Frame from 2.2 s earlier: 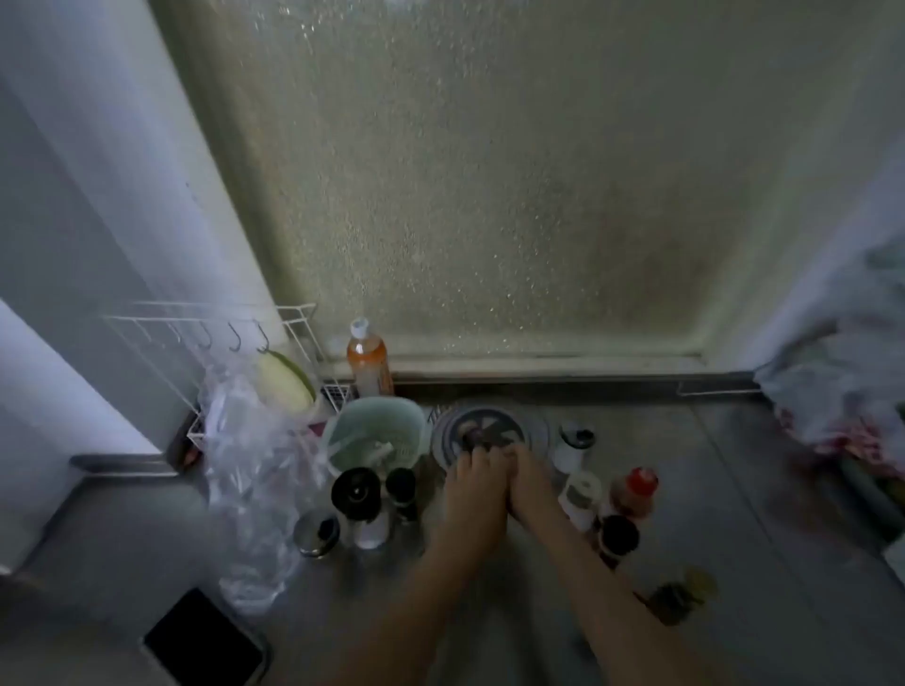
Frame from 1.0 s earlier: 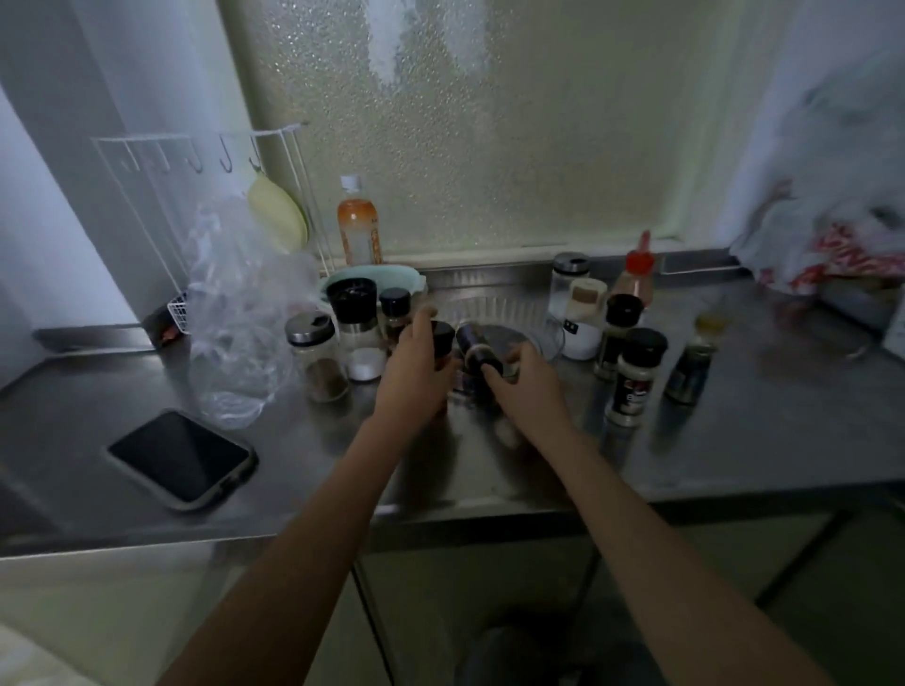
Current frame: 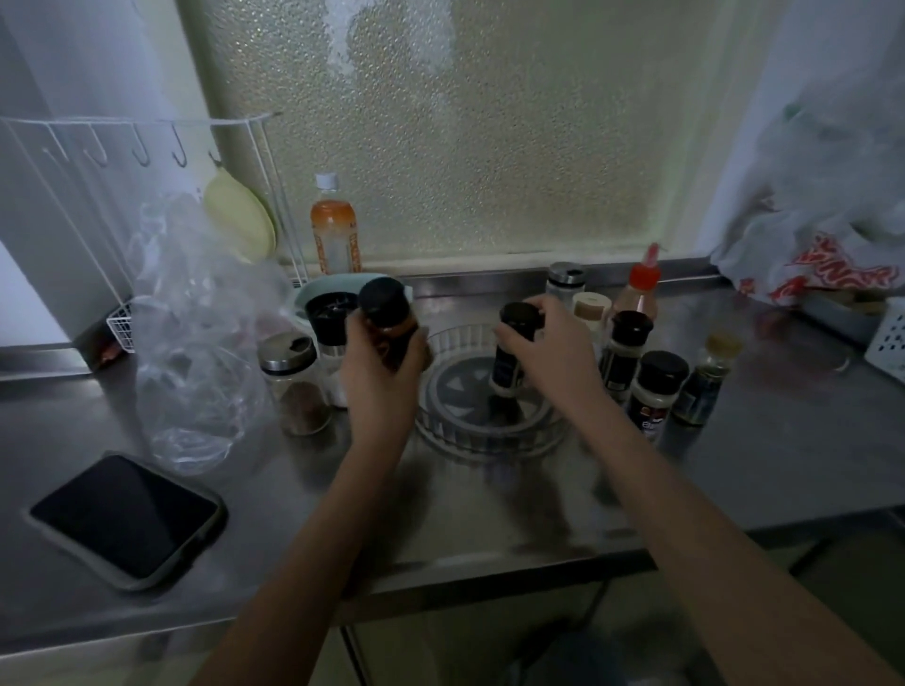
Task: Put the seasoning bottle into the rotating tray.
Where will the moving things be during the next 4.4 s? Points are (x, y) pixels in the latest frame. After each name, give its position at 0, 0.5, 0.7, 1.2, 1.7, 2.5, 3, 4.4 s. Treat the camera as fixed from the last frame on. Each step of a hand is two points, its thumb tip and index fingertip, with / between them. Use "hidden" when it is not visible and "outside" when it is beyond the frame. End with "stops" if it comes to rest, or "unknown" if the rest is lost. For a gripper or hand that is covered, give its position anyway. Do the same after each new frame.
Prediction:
black-capped orange spice grinder: (390, 325) (458, 339) (478, 339) stops
black-capped pale spice grinder: (513, 348) (494, 333) (508, 327) stops
steel-lidded jar of brown spice: (296, 385) (296, 385) (296, 385) (284, 367) (429, 359) (447, 353) (473, 294) (473, 294)
black-lidded seasoning powder jar: (652, 397) (652, 397) (653, 394) (657, 383) (551, 357) (452, 369) stops
black-lidded seasoning powder jar: (622, 354) (622, 354) (622, 354) (622, 354) (622, 354) (629, 342) (567, 344) (535, 368)
large black-topped salt grinder: (334, 344) (334, 344) (334, 344) (334, 344) (334, 344) (334, 344) (343, 345) (442, 354)
left hand: (421, 333)/(392, 311) (482, 365)/(453, 327) (382, 327)/(340, 306) (312, 331)/(263, 344) (461, 357)/(417, 327) (431, 348)/(423, 335) (378, 351)/(313, 339) (444, 379)/(417, 334)
right hand: (494, 320)/(519, 309) (481, 328)/(503, 318) (598, 313)/(629, 298) (625, 377)/(677, 365) (524, 356)/(539, 345) (609, 334)/(665, 305) (540, 354)/(566, 326) (521, 387)/(553, 347)

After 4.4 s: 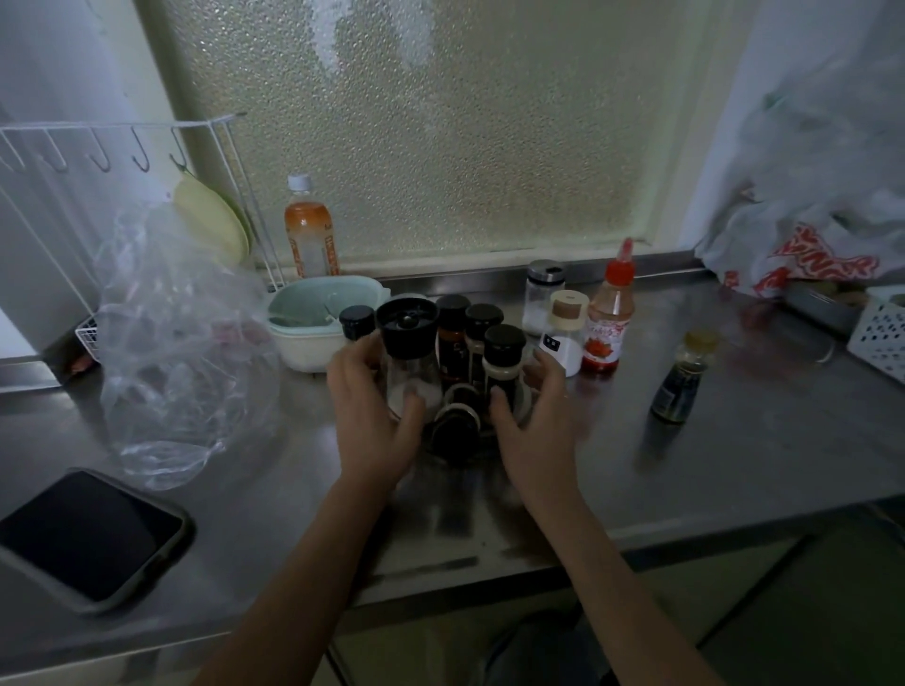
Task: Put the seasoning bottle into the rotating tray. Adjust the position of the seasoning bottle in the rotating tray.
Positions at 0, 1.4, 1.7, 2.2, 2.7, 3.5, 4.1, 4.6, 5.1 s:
black-lidded seasoning powder jar: (502, 372) (444, 375) stops
large black-topped salt grinder: (412, 359) (399, 304) stops
black-capped brown spice grinder: (359, 328) (357, 343) (350, 341) (362, 331) (390, 342) (381, 323) (383, 317) stops
yellow-capped dark bottle: (683, 379) (684, 363) (564, 343) (502, 370) (496, 376) (487, 378) stops
white shaker with beige cap: (564, 334) (564, 334) (564, 334) (564, 334) (564, 334) (555, 317) (509, 339) stops
steel-lidded jar of white seasoning: (543, 297) (543, 297) (543, 297) (543, 297) (543, 297) (543, 297) (543, 297) (539, 288) (523, 265)
left hand: (413, 385)/(386, 339) (380, 361)/(331, 341) (376, 348)/(348, 339) (393, 349)/(367, 326) (411, 374)/(399, 340) (390, 369)/(389, 342) stops
right hand: (494, 390)/(526, 349) (661, 365)/(686, 365) (539, 353)/(557, 331) (486, 383)/(505, 366) (481, 388)/(501, 366) (545, 304)/(562, 277) (532, 265)/(525, 263) (521, 289)/(543, 264) (501, 259)/(527, 232)

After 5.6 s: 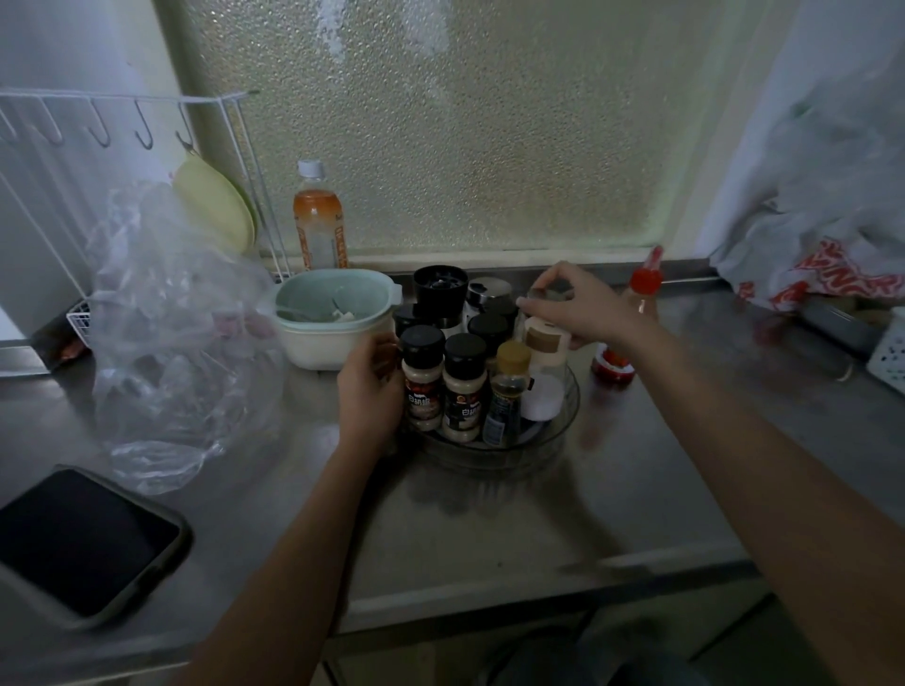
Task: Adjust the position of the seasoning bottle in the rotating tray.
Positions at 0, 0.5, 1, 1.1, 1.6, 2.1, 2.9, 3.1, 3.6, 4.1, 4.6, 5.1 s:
black-lidded seasoning powder jar: (423, 378) (436, 391) (445, 399) (445, 399) (441, 390) (423, 375) (455, 393) (450, 390) (465, 390) (463, 390) (462, 393) (470, 394)
black-lidded seasoning powder jar: (464, 388) (464, 388) (464, 388) (464, 388) (464, 388) (464, 388) (464, 388) (464, 388) (464, 388) (503, 410) (507, 396) (506, 397)
black-capped brown spice grinder: (409, 321) (468, 329) stops
yellow-capped dark bottle: (505, 396) (505, 396) (505, 396) (505, 396) (505, 396) (505, 396) (505, 396) (534, 391) (584, 376) (543, 384) (552, 379) (552, 379)
left hand: (397, 365)/(400, 342) (414, 379)/(415, 347) (415, 397)/(420, 373) (410, 394)/(424, 374) (443, 419)/(433, 364) (432, 398)/(412, 366) (454, 432)/(431, 397) (468, 434)/(438, 389) (473, 427)/(438, 404) (476, 423)/(446, 387) (474, 430)/(446, 388) (404, 374)/(399, 360)
right hand: (517, 295)/(535, 287) (549, 349)/(565, 327) (541, 377)/(559, 350) (547, 375)/(561, 348) (554, 380)/(562, 350) (556, 382)/(562, 351) (561, 372)/(570, 347) (516, 396)/(532, 373) (556, 379)/(573, 370) (490, 429)/(531, 412) (493, 420)/(523, 431) (517, 407)/(539, 431)

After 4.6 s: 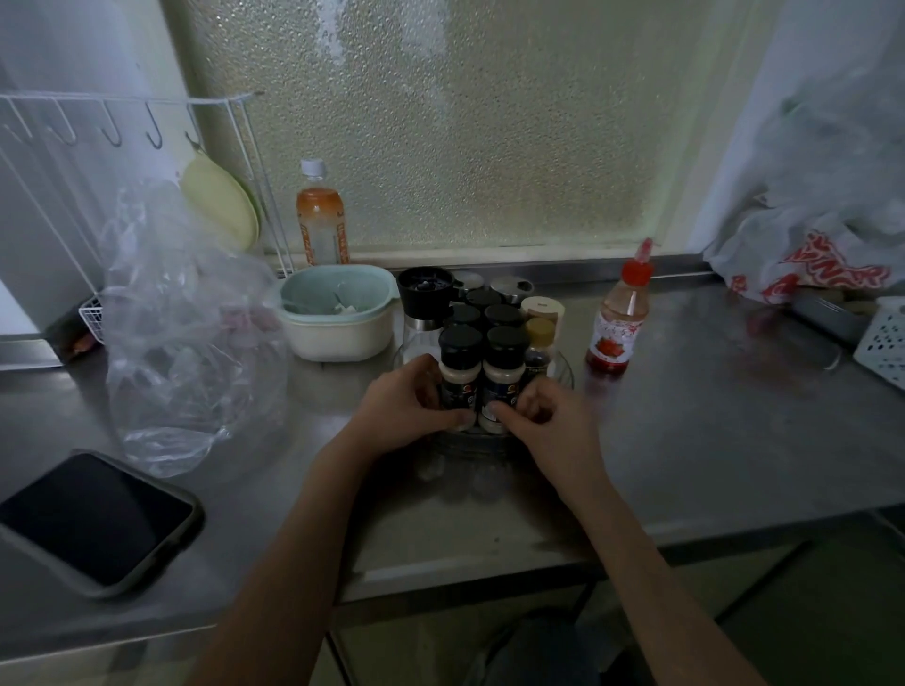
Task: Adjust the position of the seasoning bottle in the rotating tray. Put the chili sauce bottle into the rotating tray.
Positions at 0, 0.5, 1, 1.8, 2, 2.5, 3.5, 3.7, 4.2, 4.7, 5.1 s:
large black-topped salt grinder: (426, 318) (426, 318) (426, 318) (422, 328) (443, 284) stops
red-nozzled chili sauce bottle: (619, 318) (619, 318) (619, 318) (649, 266) (589, 206) (425, 336) (426, 349) stops
left hand: (472, 414)/(445, 377) (404, 364)/(400, 350) (414, 375)/(398, 337) (445, 366)/(414, 320) (411, 345)/(389, 315) (446, 378)/(412, 342) (475, 394)/(407, 310) (472, 393)/(399, 311) (443, 370)/(400, 341) (480, 431)/(459, 419) (487, 425)/(461, 423)
right hand: (490, 405)/(518, 416) (512, 392)/(534, 415) (531, 388)/(539, 419) (627, 251)/(672, 238) (552, 201)/(620, 167) (400, 341)/(448, 290) (489, 403)/(562, 354) (496, 396)/(571, 351) (507, 409)/(575, 358) (495, 428)/(497, 419) (487, 421)/(514, 434)

